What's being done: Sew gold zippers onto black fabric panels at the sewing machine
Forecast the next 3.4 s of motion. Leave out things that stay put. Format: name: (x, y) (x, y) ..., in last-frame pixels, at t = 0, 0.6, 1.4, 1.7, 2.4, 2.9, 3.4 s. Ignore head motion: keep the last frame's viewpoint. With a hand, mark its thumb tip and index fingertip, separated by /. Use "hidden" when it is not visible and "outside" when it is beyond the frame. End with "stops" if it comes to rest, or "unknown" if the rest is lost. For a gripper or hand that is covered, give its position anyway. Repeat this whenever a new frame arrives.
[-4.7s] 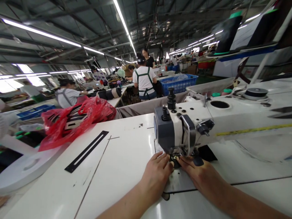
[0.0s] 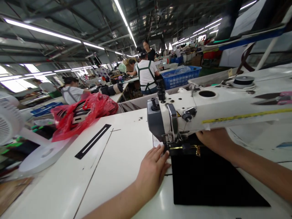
black fabric panel with gold zipper: (208, 173) (203, 172) (203, 170) (205, 169) (204, 165) stops
right hand: (192, 130)/(192, 133) (178, 154)/(171, 148) (179, 154)/(172, 149) (179, 153)/(171, 149) (177, 152)/(171, 148) (177, 151)/(170, 147) (176, 152)/(172, 143)

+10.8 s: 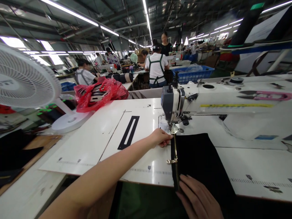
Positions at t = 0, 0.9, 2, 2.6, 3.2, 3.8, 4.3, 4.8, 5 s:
black fabric panel with gold zipper: (201, 167) (202, 165) (199, 166) (196, 162) (197, 163) stops
black slotted rectangular zipper facing: (130, 131) (130, 131) (130, 131) (130, 131) (130, 131) (130, 131) (133, 142) (145, 158) (146, 157)
left hand: (176, 137)/(170, 140) (174, 134)/(173, 138) (178, 184)/(176, 174) (171, 185)/(173, 171) (173, 190)/(175, 181) (143, 158)/(147, 147) (134, 166)/(134, 146) (147, 188)/(150, 155) (149, 189)/(151, 156)
right hand: (187, 193)/(180, 185) (184, 189)/(173, 185) (183, 155)/(178, 144) (183, 151)/(177, 142) (182, 152)/(176, 142) (181, 152)/(176, 143) (181, 153)/(175, 141) (177, 159)/(176, 141) (174, 171)/(176, 142)

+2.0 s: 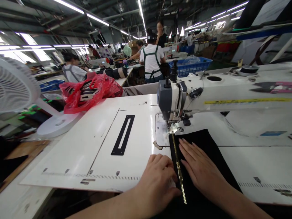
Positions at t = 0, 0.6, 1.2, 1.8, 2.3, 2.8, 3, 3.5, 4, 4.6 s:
black fabric panel with gold zipper: (203, 170) (199, 166) (200, 167) (201, 168) (201, 169) (201, 168) (202, 167) (200, 166) (200, 164) (200, 163)
black slotted rectangular zipper facing: (124, 134) (124, 134) (124, 134) (125, 133) (129, 143) (143, 161) (144, 161) (144, 162) (148, 169) (150, 169)
left hand: (180, 192)/(177, 182) (172, 195)/(174, 178) (174, 201)/(177, 191) (140, 165)/(143, 152) (130, 172)/(129, 150) (146, 198)/(147, 161) (147, 199)/(148, 161) (142, 187)/(148, 160) (144, 185)/(148, 156) (142, 177)/(151, 154)
right hand: (184, 158)/(178, 145) (184, 153)/(177, 143) (183, 154)/(176, 143) (181, 155)/(176, 144) (182, 155)/(175, 142) (178, 163)/(175, 143) (175, 177)/(176, 143) (174, 183)/(175, 143) stops

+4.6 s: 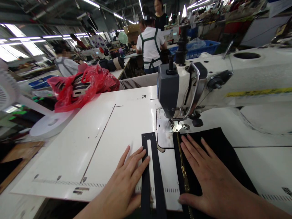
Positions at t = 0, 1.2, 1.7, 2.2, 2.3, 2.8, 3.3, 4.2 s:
black fabric panel with gold zipper: (214, 172) (215, 171) (211, 169) (210, 170) (210, 171) (210, 171) (216, 166) (209, 143)
black slotted rectangular zipper facing: (152, 172) (180, 172) (174, 167) (172, 164) (172, 165) (172, 164) (179, 165) (180, 149)
left hand: (143, 186)/(151, 160) (175, 155)/(179, 149) (170, 154)/(179, 145) (170, 154)/(179, 146) (170, 154)/(178, 146) (171, 154)/(177, 147) (176, 152)/(180, 147) (175, 139)/(179, 134)
right hand: (181, 195)/(180, 145) (190, 162)/(179, 143) (188, 164)/(177, 143) (188, 164)/(178, 143) (188, 164)/(177, 143) (189, 166)/(179, 143) (193, 164)/(178, 146) (191, 148)/(177, 133)

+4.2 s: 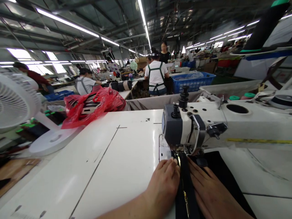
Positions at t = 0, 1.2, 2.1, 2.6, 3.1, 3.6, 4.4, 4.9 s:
black fabric panel with gold zipper: (215, 186) (216, 184) (218, 195) (223, 195) (220, 186) (218, 180) (212, 171) (213, 174)
black slotted rectangular zipper facing: (184, 188) (185, 187) (188, 197) (190, 188) (187, 178) (186, 172) (184, 170) (186, 172)
left hand: (178, 174)/(183, 168) (178, 173)/(181, 167) (176, 175)/(183, 173) (180, 181)/(182, 177) (179, 169)/(180, 170) (178, 174)/(182, 170) stops
right hand: (196, 188)/(180, 167) (196, 186)/(180, 166) outside unknown

